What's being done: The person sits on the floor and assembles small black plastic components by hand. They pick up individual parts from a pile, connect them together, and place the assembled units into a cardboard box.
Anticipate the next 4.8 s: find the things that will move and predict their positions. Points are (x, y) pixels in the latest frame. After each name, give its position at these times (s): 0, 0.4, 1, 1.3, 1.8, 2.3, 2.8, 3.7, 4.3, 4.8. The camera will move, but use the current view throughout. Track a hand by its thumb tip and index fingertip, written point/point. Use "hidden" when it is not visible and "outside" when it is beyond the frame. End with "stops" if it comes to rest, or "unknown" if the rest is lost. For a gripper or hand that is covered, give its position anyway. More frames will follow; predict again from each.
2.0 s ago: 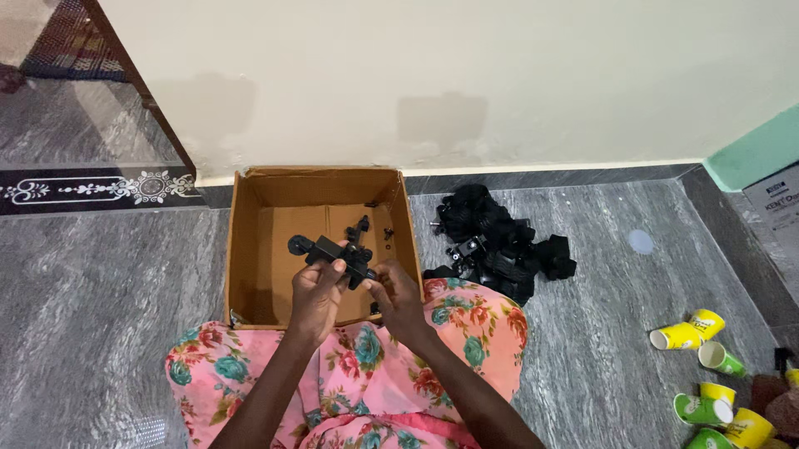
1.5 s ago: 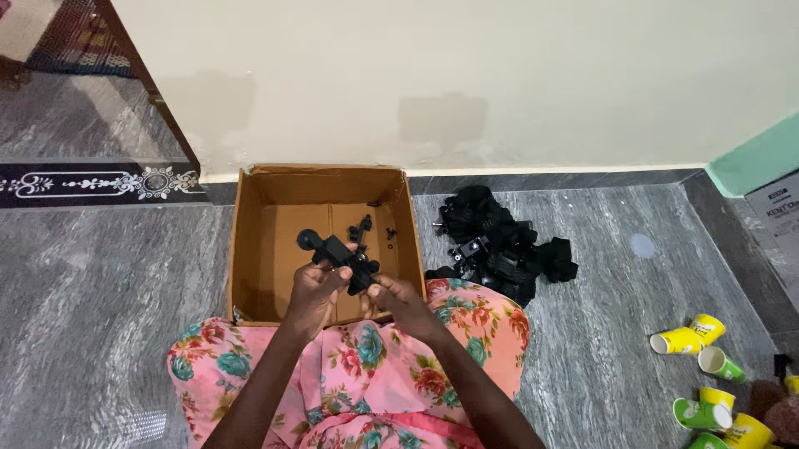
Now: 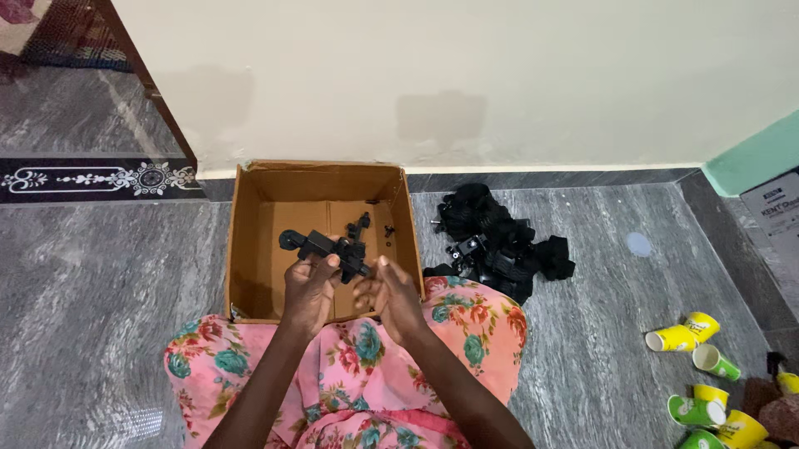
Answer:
left hand: (334, 258)/(335, 242) (332, 259)/(335, 243) (331, 258)/(334, 242) (331, 258)/(333, 241) (331, 259)/(334, 241) (328, 260)/(330, 259) (327, 258)/(330, 252) (324, 255)/(329, 244) (323, 257)/(327, 248) (333, 260)/(332, 243)
right hand: (380, 264)/(370, 269) (366, 274)/(370, 264) (373, 273)/(367, 265) (364, 275)/(370, 261) (364, 275)/(371, 263) (363, 275)/(370, 263) (364, 273)/(370, 260) (372, 266)/(366, 259) (361, 273)/(367, 257) (368, 269)/(368, 262)

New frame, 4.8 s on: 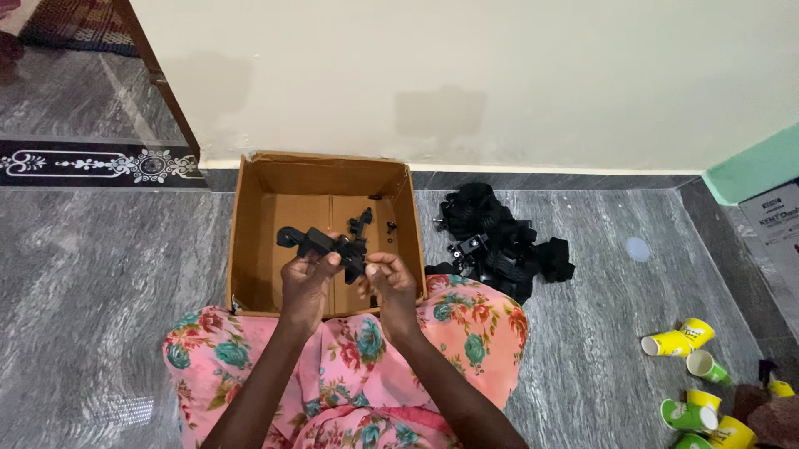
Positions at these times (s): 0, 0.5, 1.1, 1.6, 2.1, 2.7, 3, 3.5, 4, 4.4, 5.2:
black plastic phone clamp mount: (323, 244) (332, 251) (333, 251) (337, 255) (333, 253) (335, 254) (336, 254) (333, 253) (337, 257) (337, 270) (357, 281)
left hand: (335, 257)/(335, 240) (341, 266)/(342, 248) (342, 267)/(344, 243) (344, 270)/(346, 248) (341, 268)/(345, 246) (339, 268)/(344, 248) (340, 267)/(346, 248) (339, 266)/(344, 249) (340, 269)/(346, 254) (355, 272)/(354, 248) (373, 299)/(372, 269)
right hand: (371, 267)/(370, 261) (383, 272)/(374, 286) (381, 278)/(381, 265) (385, 273)/(378, 266) (379, 278)/(381, 261) (382, 274)/(381, 260) (386, 271)/(378, 264) (378, 280)/(383, 264) (385, 274)/(383, 264) (390, 276)/(389, 264) (408, 283)/(402, 277)

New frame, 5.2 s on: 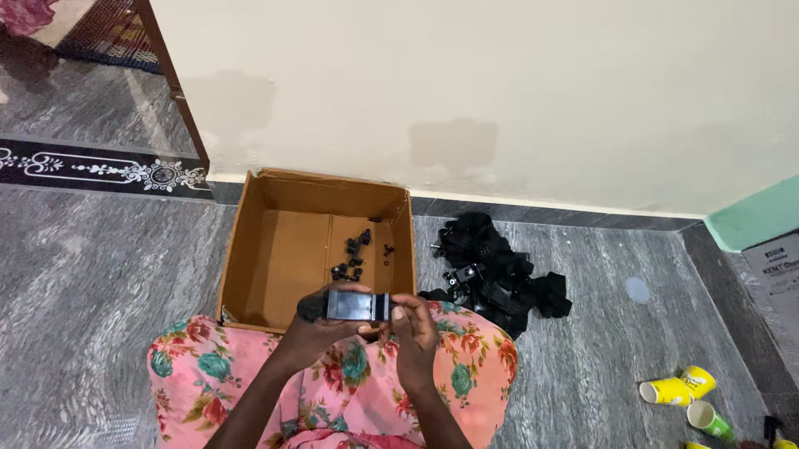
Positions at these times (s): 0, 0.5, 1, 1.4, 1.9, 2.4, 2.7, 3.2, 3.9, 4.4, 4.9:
black plastic phone clamp mount: (348, 306) (342, 298) (346, 300) (350, 296) (347, 285) (346, 287) (349, 286) (347, 286) (344, 286) (370, 284) (363, 312)
left hand: (362, 325)/(364, 294) (354, 316)/(353, 298) (358, 324)/(356, 300) (359, 328)/(360, 293) (348, 303)/(351, 293) (350, 304)/(352, 296) (356, 308)/(358, 293) (357, 307)/(354, 276) (356, 308)/(355, 285) (355, 313)/(352, 293) (366, 333)/(359, 292)
right hand: (398, 311)/(393, 304) (383, 323)/(386, 308) (389, 319)/(390, 305) (391, 318)/(390, 305) (376, 315)/(377, 310) (363, 318)/(372, 309) (373, 313)/(368, 313) (374, 315)/(377, 313) (377, 313)/(364, 319) (381, 307)/(391, 289) (386, 320)/(390, 300)

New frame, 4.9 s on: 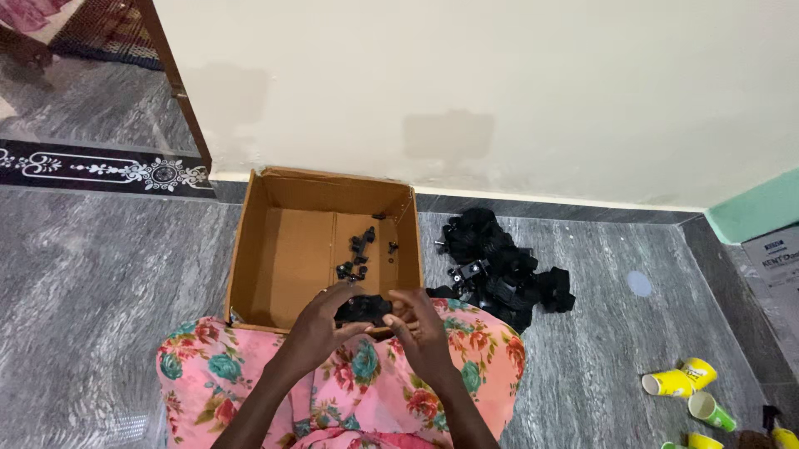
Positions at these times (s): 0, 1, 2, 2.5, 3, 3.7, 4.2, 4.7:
black plastic phone clamp mount: (365, 309) (366, 313) (335, 283) (313, 230) stops
bundle of black straps and mounts: (499, 267) (499, 267) (499, 267) (499, 267) (499, 267) (514, 272) (516, 272) (508, 271)
left hand: (369, 330)/(360, 289) (367, 326)/(365, 295) (324, 306)/(315, 306) (321, 310)/(312, 301) (321, 314)/(312, 309) (344, 317)/(337, 306) (355, 324)/(346, 300) (355, 331)/(351, 320)
right hand: (389, 317)/(392, 297) (397, 309)/(392, 309) (356, 259)/(350, 268) (416, 226)/(406, 229) (414, 313)/(413, 295) (465, 261)/(463, 260) (440, 259)/(442, 242) (433, 267)/(436, 252)

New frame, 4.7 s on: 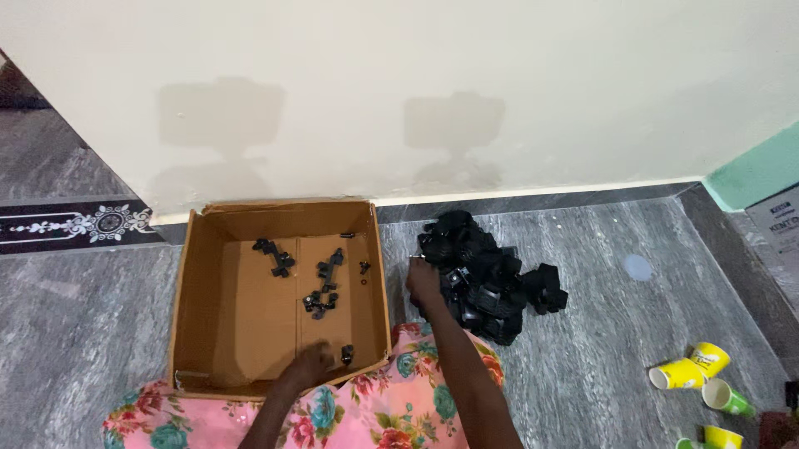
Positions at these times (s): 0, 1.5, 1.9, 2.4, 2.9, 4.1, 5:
small black plastic knob: hidden hidden (426, 228) (389, 239) (390, 235) (321, 272) (305, 306)
left hand: (334, 358)/(328, 346) (330, 348)/(327, 336) (328, 347)/(328, 336) (332, 342)/(329, 328) (334, 345)/(332, 335) (295, 307)/(299, 298) (306, 313)/(307, 302)
right hand: (411, 276)/(413, 259) (409, 241)/(408, 229) (417, 240)/(421, 233) (400, 274)/(402, 258) (385, 250)/(384, 235) (319, 280)/(326, 264) (308, 307)/(309, 302)

